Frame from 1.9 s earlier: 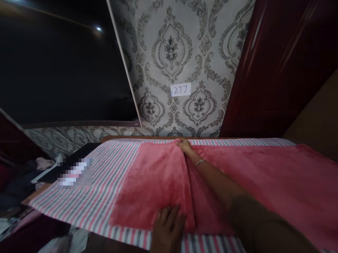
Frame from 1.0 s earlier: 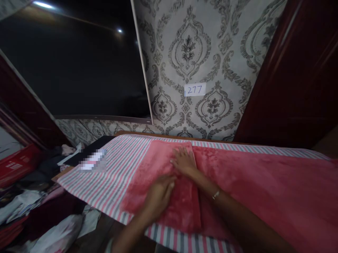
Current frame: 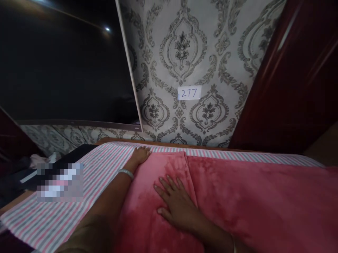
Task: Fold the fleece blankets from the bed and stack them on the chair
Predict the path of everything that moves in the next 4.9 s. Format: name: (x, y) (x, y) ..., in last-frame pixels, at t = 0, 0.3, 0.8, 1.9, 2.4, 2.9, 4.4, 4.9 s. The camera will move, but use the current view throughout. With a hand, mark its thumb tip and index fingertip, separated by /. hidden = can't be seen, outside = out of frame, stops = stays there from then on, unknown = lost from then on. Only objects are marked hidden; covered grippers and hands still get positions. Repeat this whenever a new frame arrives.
pink fleece blanket: (219, 204) (219, 204) (219, 204) (219, 204) (229, 204) (233, 199) (211, 212) (201, 205)
left hand: (150, 151)/(151, 149) (154, 162)/(153, 155) (155, 172)/(152, 162) (195, 198)/(193, 179) (212, 207)/(210, 188) (214, 203)/(212, 192) unknown
right hand: (158, 212)/(154, 187) (168, 169)/(168, 158) (171, 172)/(173, 161) outside outside outside outside/(231, 233) outside/(227, 237)

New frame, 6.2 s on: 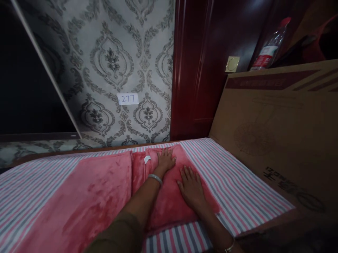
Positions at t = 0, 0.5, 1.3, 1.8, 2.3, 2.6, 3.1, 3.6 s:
pink fleece blanket: (137, 188) (137, 188) (137, 188) (137, 188) (137, 188) (141, 194) (141, 194) (137, 197)
left hand: (174, 158)/(172, 150) (157, 160)/(158, 153) (122, 168)/(122, 158) (121, 212)/(121, 194) (123, 226)/(126, 201) (127, 232)/(129, 203) (128, 235)/(130, 204) (122, 234)/(131, 219)
right hand: (180, 181)/(181, 169) (146, 202)/(144, 180) (149, 202)/(146, 184) (149, 199)/(146, 183) (130, 163)/(132, 160) (129, 157)/(132, 151) (132, 158)/(134, 151) (120, 176)/(124, 165)

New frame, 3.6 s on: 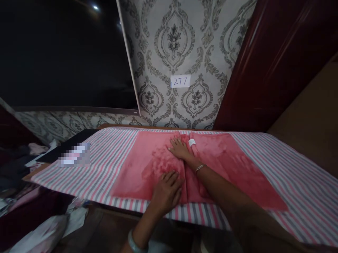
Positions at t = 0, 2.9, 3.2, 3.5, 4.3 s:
pink fleece blanket: (190, 167) (227, 166) (230, 165) (228, 164) (234, 150)
left hand: (180, 190)/(185, 182) (234, 130)/(227, 126) (237, 132)/(230, 130) (238, 132)/(232, 130) (227, 96)/(219, 94)
right hand: (169, 149)/(171, 141) (290, 187)/(268, 180) (280, 187)/(265, 184) (274, 187)/(262, 185) (276, 173)/(252, 162)

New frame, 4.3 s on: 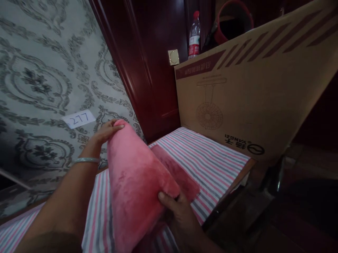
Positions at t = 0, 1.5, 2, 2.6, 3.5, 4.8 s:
pink fleece blanket: (143, 179) (148, 188) (93, 205) (113, 219) (112, 226) (112, 226)
left hand: (126, 126)/(123, 125) (141, 135)/(140, 134) outside/(13, 158) outside outside/(105, 237) (96, 192)/(100, 187)
right hand: (161, 192)/(157, 182) (183, 187)/(182, 178) (149, 156)/(146, 142) (167, 205)/(156, 202) (148, 226)/(124, 225) (141, 170)/(137, 168)

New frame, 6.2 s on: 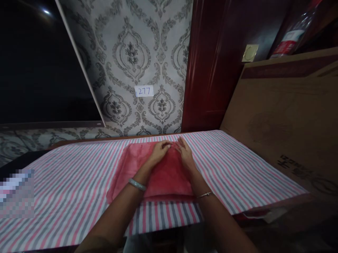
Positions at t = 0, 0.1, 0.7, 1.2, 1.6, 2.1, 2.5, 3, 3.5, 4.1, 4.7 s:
left hand: (166, 147)/(170, 146) (168, 153)/(171, 153) (170, 157)/(171, 158) unknown
right hand: (180, 147)/(179, 137) (178, 152)/(177, 143) (177, 155)/(174, 147) (177, 155)/(173, 149) (165, 142)/(165, 137) (169, 149)/(169, 145) (170, 148)/(171, 144) (176, 181)/(175, 167) (189, 188)/(187, 173) (193, 197)/(190, 177) (201, 197)/(191, 176)

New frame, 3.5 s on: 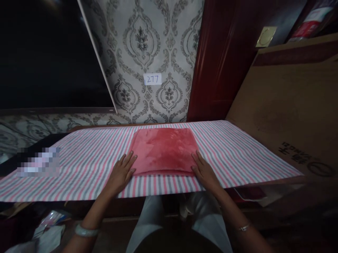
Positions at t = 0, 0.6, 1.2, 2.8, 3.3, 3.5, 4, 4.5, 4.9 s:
pink fleece blanket: (164, 150) (166, 150) (165, 151) (146, 130) (163, 151) (163, 155) (163, 152) (162, 157) (164, 156)
left hand: (133, 168)/(136, 156) (129, 170)/(139, 160) (128, 173)/(134, 158) (110, 121)/(106, 120) unknown
right hand: (192, 165)/(191, 154) (195, 172)/(194, 156) (202, 172)/(194, 155) (193, 124)/(195, 120) (176, 112)/(179, 109) (179, 133)/(181, 131) (186, 150)/(188, 142) (180, 152)/(178, 142) (149, 170)/(138, 167)

